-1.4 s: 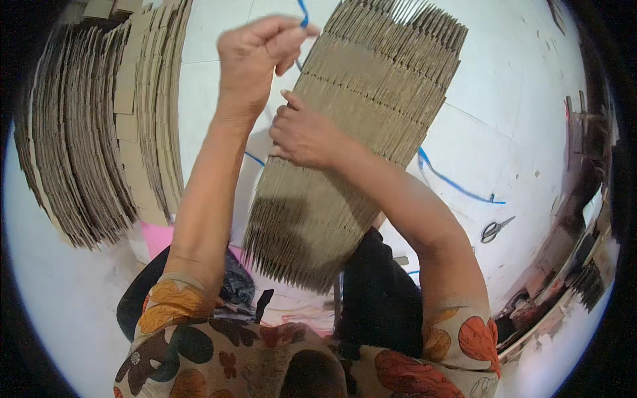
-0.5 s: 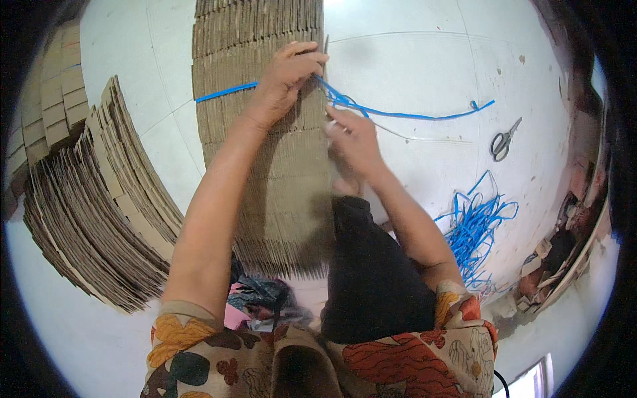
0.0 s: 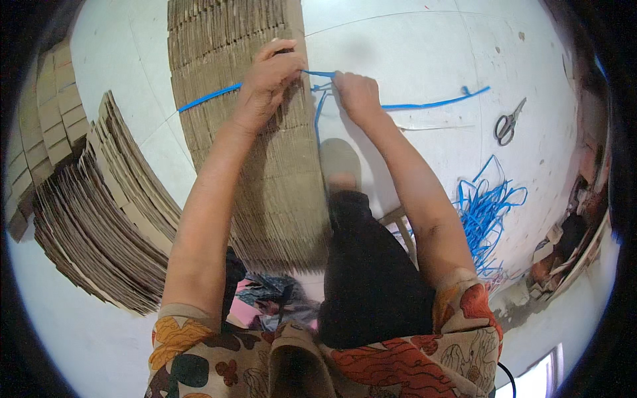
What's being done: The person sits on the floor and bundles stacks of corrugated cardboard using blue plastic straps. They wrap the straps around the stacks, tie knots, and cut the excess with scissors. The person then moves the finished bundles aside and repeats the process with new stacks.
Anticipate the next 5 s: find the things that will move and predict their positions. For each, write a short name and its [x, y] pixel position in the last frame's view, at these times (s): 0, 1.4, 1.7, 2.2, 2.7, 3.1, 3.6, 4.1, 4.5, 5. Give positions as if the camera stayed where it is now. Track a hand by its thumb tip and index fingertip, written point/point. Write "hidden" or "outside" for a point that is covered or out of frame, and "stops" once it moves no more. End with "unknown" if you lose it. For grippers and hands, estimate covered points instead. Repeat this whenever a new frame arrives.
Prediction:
stack of corrugated cardboard: [254, 124] [247, 125] [248, 129] [240, 132] stops
blue plastic strap: [231, 90] [230, 90] [221, 100] [207, 111] [205, 108] [268, 79] [270, 87] [268, 85] [265, 89] [236, 91]
left hand: [298, 74]/[303, 66] [296, 72]/[301, 63] [299, 88]/[299, 78] [272, 84]/[270, 76] [280, 80]/[279, 87] [251, 82]/[246, 92] [258, 66]/[248, 89] [257, 59]/[252, 83] [247, 57]/[244, 80] [352, 53]/[331, 60]
right hand: [343, 87]/[342, 86] [337, 57]/[336, 67] [279, 22]/[267, 36] [301, 94]/[286, 85] [292, 88]/[295, 88] [321, 67]/[314, 73] [304, 50]/[309, 64] [314, 71]/[322, 81] [293, 53]/[306, 68] [310, 66]/[306, 64]

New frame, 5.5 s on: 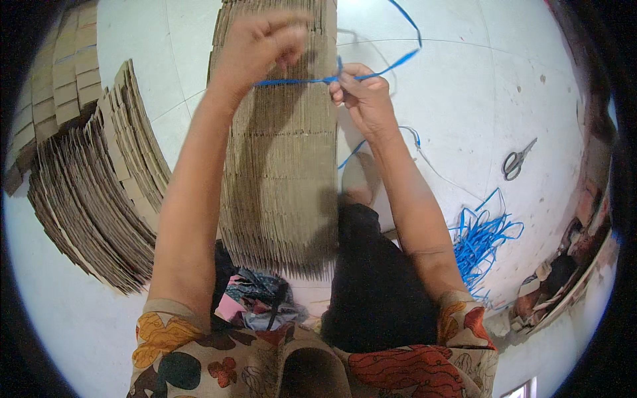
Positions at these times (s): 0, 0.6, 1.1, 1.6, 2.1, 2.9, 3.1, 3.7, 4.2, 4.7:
stack of corrugated cardboard: [274, 124] [274, 124] [274, 124] [272, 133] [242, 145] [229, 160] [230, 159] [244, 154] [251, 150] [255, 152]
blue plastic strap: [294, 82] [250, 82] [325, 75] [290, 42] stops
blue and white plastic strap: [351, 154] [351, 154] [351, 154] [351, 154] [351, 154] [220, 187] [219, 178] [214, 166] [197, 173] [274, 186]
left hand: [308, 36]/[319, 23] [327, 72]/[337, 66] [317, 72]/[312, 69] [236, 186]/[226, 170] [268, 189]/[242, 173] [238, 172]/[243, 182] [233, 159]/[234, 165] [223, 161]/[226, 153] [216, 177]/[220, 171] [245, 191]/[249, 183]
right hand: [342, 75]/[338, 70] [336, 71]/[337, 64] [355, 64]/[356, 82] [322, 177]/[347, 130] [293, 165]/[286, 122] [259, 208]/[247, 185] [258, 207]/[249, 188] [256, 205]/[245, 188] [252, 204]/[246, 192] [335, 182]/[348, 154]

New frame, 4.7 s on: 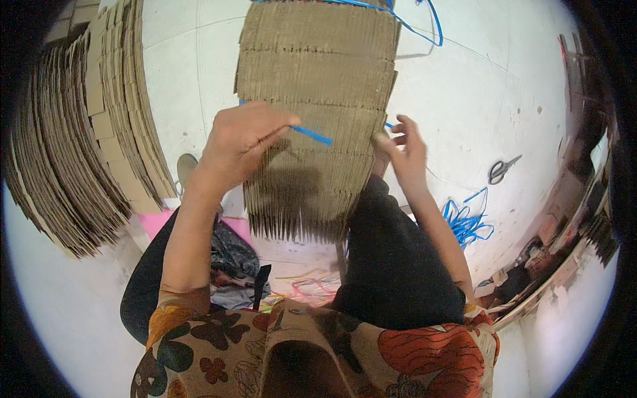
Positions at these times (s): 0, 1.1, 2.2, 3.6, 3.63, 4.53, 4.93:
stack of corrugated cardboard: [314, 85] [320, 71] [312, 68] [302, 64] stops
blue and white plastic strap: [309, 133] [377, 107] [322, 82] [356, 87] [356, 86] [347, 87] [344, 86]
left hand: [285, 128]/[293, 120] [360, 95]/[363, 94] [353, 89]/[373, 83] [305, 89]/[304, 86] [305, 89]/[303, 86] [316, 68]/[303, 90] [319, 71]/[307, 90]
right hand: [364, 145]/[381, 121] [360, 113]/[360, 111] [380, 94]/[388, 104] [369, 91]/[370, 94] [370, 88]/[371, 92] [368, 86]/[366, 84] [382, 80]/[381, 97]

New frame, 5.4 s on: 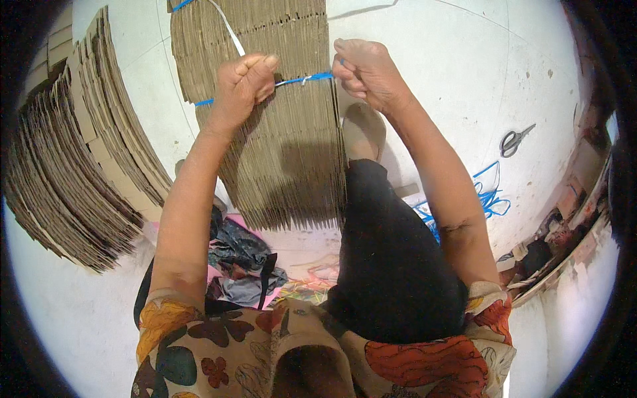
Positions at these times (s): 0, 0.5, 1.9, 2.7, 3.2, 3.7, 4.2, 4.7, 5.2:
blue and white plastic strap: [289, 82] [290, 80] [326, 69] [309, 77] [292, 81] stops
black-handled scissors: [516, 140] [516, 140] [516, 140] [516, 140] [520, 138] [512, 142] [500, 125] [393, 147] [352, 119]
left hand: [273, 60]/[267, 83] [400, 23]/[368, 29] [323, 66]/[326, 62] [292, 74]/[292, 64] [255, 71]/[234, 35] [280, 71]/[253, 30] [286, 69]/[257, 27] stops
right hand: [339, 45]/[348, 64] [344, 60]/[330, 59] [334, 69]/[337, 60] [349, 58]/[344, 71] [502, 136]/[508, 136] [503, 137]/[505, 140] [488, 128]/[505, 135] [386, 156]/[376, 149] [339, 129]/[340, 130]

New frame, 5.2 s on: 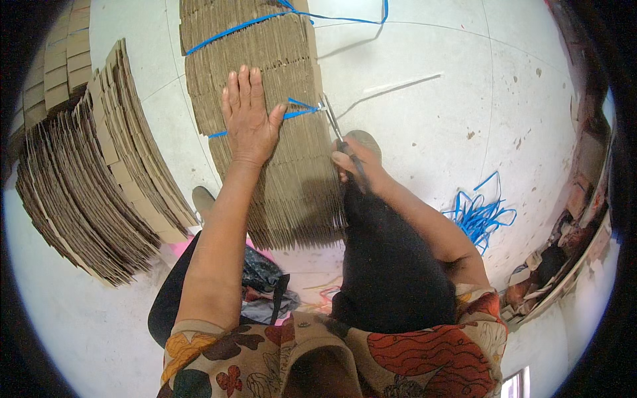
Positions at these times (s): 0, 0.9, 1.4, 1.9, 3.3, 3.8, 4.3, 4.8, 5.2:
stack of corrugated cardboard: [257, 90] [257, 90] [257, 90] [257, 90] [257, 75] hidden hidden hidden hidden
black-handled scissors: [342, 144] [357, 75] [332, 46] [325, 46] [430, 127] stops
left hand: [284, 104]/[255, 70] [282, 106]/[255, 72] [282, 105]/[256, 71] [282, 105]/[256, 71] [198, 125]/[175, 97] unknown
right hand: [333, 155]/[336, 155] [347, 82]/[344, 81] [325, 50]/[321, 60] [316, 51]/[322, 63] [317, 49]/[313, 53] unknown

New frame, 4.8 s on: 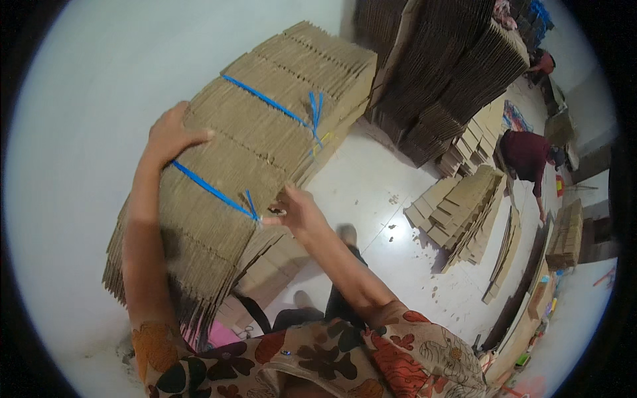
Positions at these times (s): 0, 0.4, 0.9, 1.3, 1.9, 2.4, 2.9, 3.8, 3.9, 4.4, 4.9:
stack of corrugated cardboard: [234, 149] [259, 120] [278, 122] [279, 102] stops
left hand: [210, 143]/[195, 120] [234, 95]/[223, 82] [247, 95]/[237, 78] [254, 149]/[261, 112] [270, 243]/[286, 229] [262, 350]/[260, 346] [271, 384]/[267, 382] [284, 389]/[283, 381] [285, 391]/[287, 383] [280, 386]/[281, 380] [280, 384]/[282, 379]
right hand: [288, 193]/[275, 193] [302, 131]/[289, 138] [302, 118]/[295, 131] [368, 217]/[364, 222] [334, 360]/[324, 362] outside outside outside outside outside outside

